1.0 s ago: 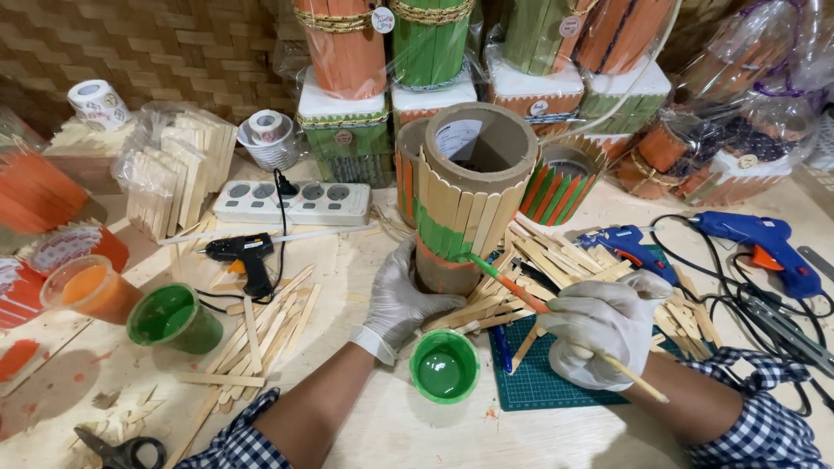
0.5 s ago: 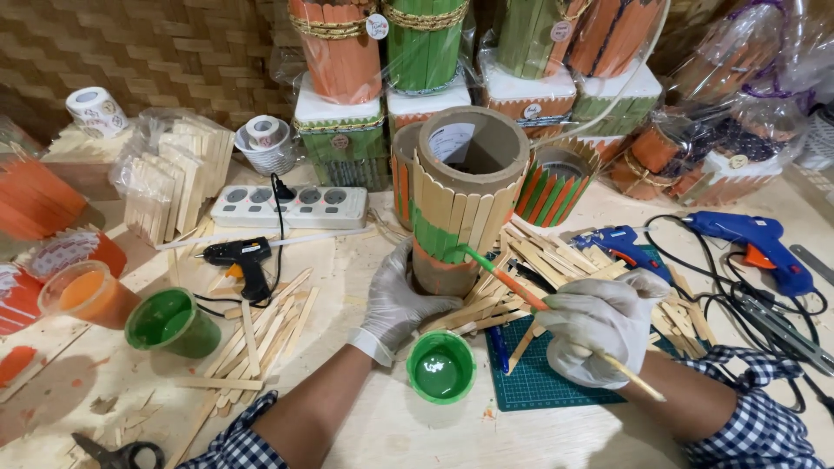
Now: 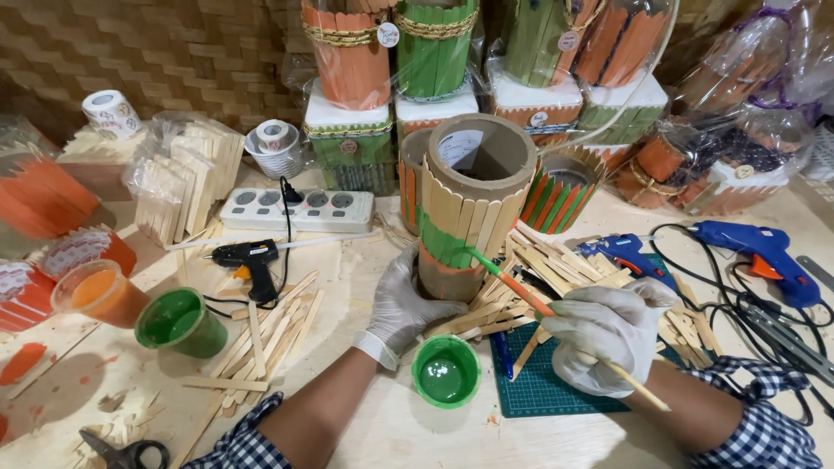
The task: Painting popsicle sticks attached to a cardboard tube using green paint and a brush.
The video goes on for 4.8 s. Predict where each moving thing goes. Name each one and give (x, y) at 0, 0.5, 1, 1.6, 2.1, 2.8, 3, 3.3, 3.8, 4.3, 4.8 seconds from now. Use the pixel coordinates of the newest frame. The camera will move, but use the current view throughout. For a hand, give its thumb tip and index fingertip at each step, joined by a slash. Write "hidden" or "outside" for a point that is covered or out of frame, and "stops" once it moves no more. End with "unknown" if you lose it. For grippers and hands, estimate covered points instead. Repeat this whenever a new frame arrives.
paintbrush with orange and green stains: (563, 324) (562, 325) (564, 324) (569, 321) (570, 326) (564, 326) (575, 332) (578, 327) (595, 357) (580, 381) (525, 377)
left hand: (466, 296)/(436, 237) (467, 304)/(436, 238) (465, 302)/(434, 238) (465, 298)/(437, 238) (466, 302)/(435, 239) (464, 306)/(437, 239) (464, 305)/(435, 238) (463, 306)/(435, 238) (471, 312)/(431, 245) (484, 315)/(450, 253) (481, 311)/(445, 250)
right hand: (584, 344)/(547, 319) (587, 347)/(546, 322) (587, 350)/(547, 320) (592, 341)/(553, 316) (594, 350)/(554, 323) (587, 342)/(554, 323) (593, 347)/(560, 328) (600, 333)/(567, 322) (617, 380)/(583, 347) (629, 399)/(574, 372) (532, 381)/(508, 375)

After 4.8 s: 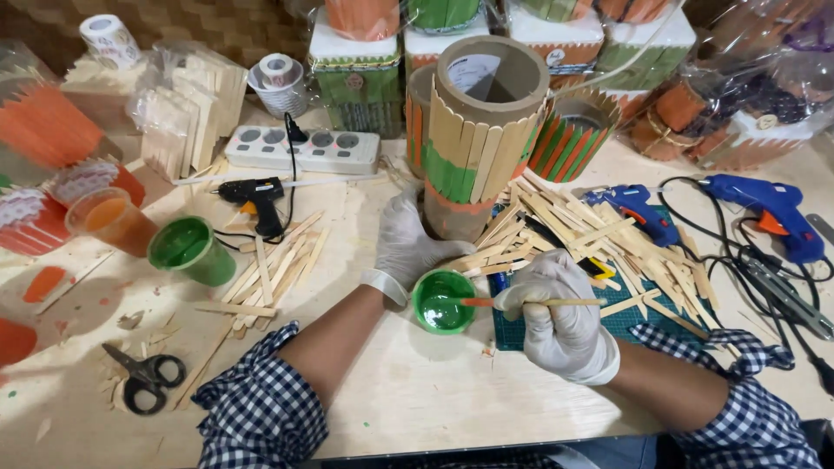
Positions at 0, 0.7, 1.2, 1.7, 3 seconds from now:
paintbrush with orange and green stains: (519, 302) (499, 283) (517, 293) (537, 274) (559, 232)
left hand: (482, 248)/(449, 189) (473, 231)/(454, 181) (490, 250)/(456, 178) (463, 222)/(440, 178) (468, 240)/(444, 177)
right hand: (525, 305)/(503, 302) (509, 288)/(491, 275) (526, 292)/(510, 288) (567, 270)/(537, 271) (583, 242)/(556, 230)

